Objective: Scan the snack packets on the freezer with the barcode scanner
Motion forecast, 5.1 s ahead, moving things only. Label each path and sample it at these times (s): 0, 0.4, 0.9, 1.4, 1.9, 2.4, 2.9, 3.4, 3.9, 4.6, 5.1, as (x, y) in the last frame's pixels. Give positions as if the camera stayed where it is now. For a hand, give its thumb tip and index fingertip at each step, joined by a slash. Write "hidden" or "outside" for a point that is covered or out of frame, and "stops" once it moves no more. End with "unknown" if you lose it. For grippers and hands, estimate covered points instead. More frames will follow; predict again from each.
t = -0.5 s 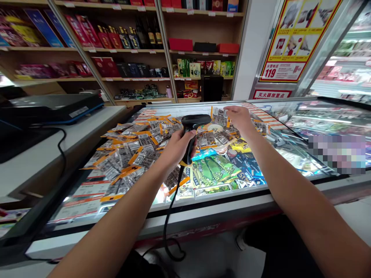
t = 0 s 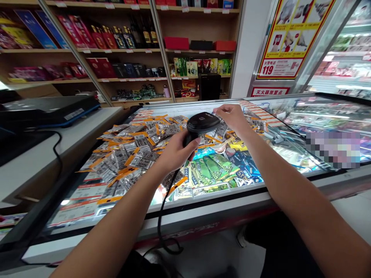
black barcode scanner: (199, 130) (196, 129) (193, 127) (193, 128) (190, 127) (193, 130) (182, 127) (176, 125) (186, 129) (199, 136) (182, 126)
orange-edged snack packet: (220, 136) (221, 136) (222, 135) (237, 123) hidden hidden hidden hidden hidden hidden hidden
orange-edged snack packet: (204, 140) (204, 140) (204, 140) (204, 140) (203, 138) (215, 121) (222, 121) hidden hidden hidden hidden
orange-edged snack packet: hidden hidden hidden hidden hidden hidden hidden (191, 136) (206, 130) (217, 118) (248, 119)
left hand: (201, 140)/(196, 145) (200, 138)/(195, 143) (197, 134)/(193, 139) (199, 135)/(194, 140) (196, 133)/(191, 138) (198, 135)/(194, 142) (187, 128)/(186, 135) (182, 124)/(180, 132) (192, 131)/(188, 137) (202, 142)/(198, 148) (187, 127)/(185, 134)
right hand: (214, 109)/(215, 114) (218, 113)/(219, 117) (215, 134)/(215, 129) (233, 127)/(233, 120) (203, 143)/(204, 131) (213, 132)/(215, 116) (220, 132)/(222, 116) (200, 129)/(201, 126) (209, 122)/(211, 125) (220, 113)/(222, 112) (251, 112)/(251, 112)

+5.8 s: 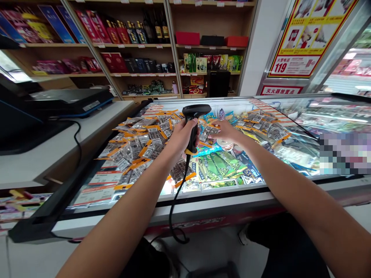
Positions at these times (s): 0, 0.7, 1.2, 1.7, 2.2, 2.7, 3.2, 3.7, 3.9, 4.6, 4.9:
black barcode scanner: (194, 120) (202, 125) (198, 123) (178, 113) (163, 110) (191, 118) (204, 126) (205, 126) (197, 120) (186, 114) (186, 115)
orange-edged snack packet: (209, 133) (223, 120) (264, 115) hidden hidden hidden hidden hidden hidden hidden hidden
orange-edged snack packet: hidden hidden hidden (186, 150) (192, 151) (218, 114) (228, 112) (228, 110) (237, 115) hidden hidden
orange-edged snack packet: hidden hidden hidden hidden hidden hidden hidden hidden hidden (199, 130) (207, 121)
left hand: (199, 121)/(195, 127) (206, 128)/(202, 134) (203, 125)/(200, 132) (181, 111)/(180, 118) (165, 105)/(167, 112) (195, 120)/(193, 128) (208, 130)/(203, 138) (209, 131)/(205, 139) (201, 124)/(197, 131) (190, 114)/(188, 122) (190, 116)/(188, 123)
right hand: (208, 137)/(210, 125) (220, 127)/(220, 113) (265, 111)/(270, 109) (182, 156)/(186, 151) (188, 164)/(188, 151) (212, 123)/(220, 119) (219, 115)/(222, 115) (221, 113)/(225, 114) (231, 119)/(238, 112) (196, 133)/(201, 126) (211, 120)/(212, 122)

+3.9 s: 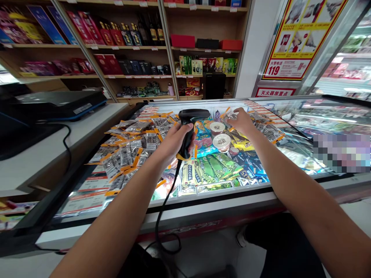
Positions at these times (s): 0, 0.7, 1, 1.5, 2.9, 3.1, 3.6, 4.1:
black barcode scanner: (191, 124) (180, 117) (180, 118) (199, 126) (178, 117) (194, 127) (204, 138) (187, 121)
orange-edged snack packet: hidden (195, 133) (203, 124) (222, 122) hidden hidden hidden hidden
orange-edged snack packet: hidden hidden hidden hidden (199, 145) (216, 133) (222, 129) (238, 112)
left hand: (196, 127)/(192, 134) (184, 118)/(182, 125) (184, 119)/(182, 126) (200, 133)/(196, 141) (184, 121)/(181, 125) (195, 134)/(190, 138) (203, 147)/(196, 153) (190, 126)/(186, 131)
right hand: (226, 121)/(233, 114) (192, 135)/(197, 128) (207, 123)/(208, 124) (224, 112)/(220, 113) (209, 152)/(201, 137) (225, 138)/(214, 125) (232, 133)/(220, 122) (235, 118)/(244, 108)

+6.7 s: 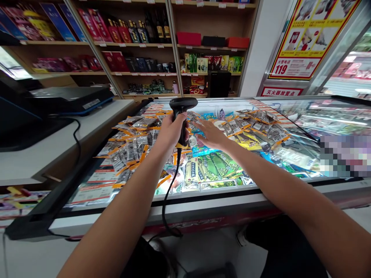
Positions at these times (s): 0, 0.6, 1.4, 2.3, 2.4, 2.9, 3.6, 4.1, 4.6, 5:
black barcode scanner: (183, 113) (183, 114) (198, 120) (202, 124) (200, 122) (169, 108) (177, 112) (199, 121) stops
orange-edged snack packet: (194, 124) (196, 125) (211, 125) (220, 108) (222, 109) hidden hidden hidden hidden hidden
left hand: (188, 115)/(185, 120) (189, 115)/(186, 120) (203, 126)/(199, 129) (207, 129)/(202, 136) (204, 126)/(200, 132) (175, 107)/(174, 114) (184, 113)/(182, 119) (202, 125)/(199, 132) stops
right hand: (198, 134)/(194, 123) (194, 136)/(195, 126) (209, 131)/(208, 115) (215, 120)/(219, 98) (219, 118)/(221, 101) (218, 118)/(217, 114) unknown

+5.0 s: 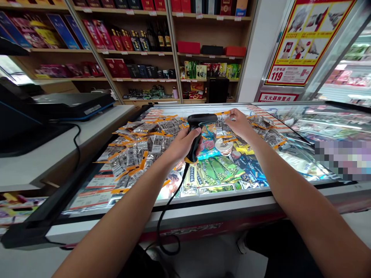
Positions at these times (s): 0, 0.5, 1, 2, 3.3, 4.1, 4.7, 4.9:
black barcode scanner: (198, 127) (177, 120) (188, 122) (198, 124) (200, 127) (177, 117) (157, 116) (167, 115)
orange-edged snack packet: hidden (193, 141) (200, 138) (240, 113) hidden hidden hidden hidden
orange-edged snack packet: hidden hidden hidden hidden (219, 128) (249, 117) hidden hidden
orange-edged snack packet: hidden hidden hidden hidden hidden hidden (184, 133) (194, 129)
left hand: (203, 130)/(200, 136) (183, 119)/(182, 124) (193, 125)/(190, 130) (200, 131)/(196, 135) (202, 134)/(199, 139) (181, 118)/(180, 122) (163, 113)/(163, 120) (174, 117)/(173, 122)
right hand: (226, 120)/(228, 117) (206, 130)/(206, 122) (200, 139)/(199, 127) (237, 116)/(242, 103) (215, 130)/(218, 117) (246, 114)/(249, 106) (180, 138)/(190, 134) (195, 130)/(201, 128)

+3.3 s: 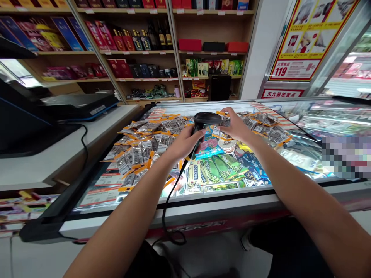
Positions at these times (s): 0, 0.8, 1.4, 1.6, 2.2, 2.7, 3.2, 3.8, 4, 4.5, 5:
black barcode scanner: (203, 124) (180, 115) (160, 114) (170, 113) (207, 128) (201, 122) (166, 114) (173, 116) (177, 116) (204, 126) (210, 133)
orange-edged snack packet: (222, 125) (253, 114) hidden hidden hidden hidden hidden hidden hidden hidden hidden
orange-edged snack packet: hidden hidden (187, 131) (197, 127) (223, 110) (232, 110) hidden hidden hidden hidden hidden
orange-edged snack packet: hidden hidden hidden hidden hidden hidden (197, 127) (202, 131) (207, 134) (224, 121) (230, 118)
left hand: (206, 132)/(203, 137) (185, 115)/(183, 120) (166, 111)/(166, 118) (178, 115)/(176, 120) (207, 139)/(205, 139) (203, 129)/(200, 133) (173, 113)/(172, 119) (180, 117)/(179, 122) (183, 119)/(182, 124) (206, 136)/(202, 139) (210, 143)/(206, 145)
right hand: (218, 127)/(222, 114) (250, 111)/(253, 103) (184, 136)/(193, 132) (199, 128)/(205, 125) (226, 111)/(228, 107) (236, 108)/(238, 106) (203, 123)/(202, 115) (202, 132)/(204, 132) (204, 139)/(206, 130) (220, 122)/(227, 118) (228, 116)/(237, 113)

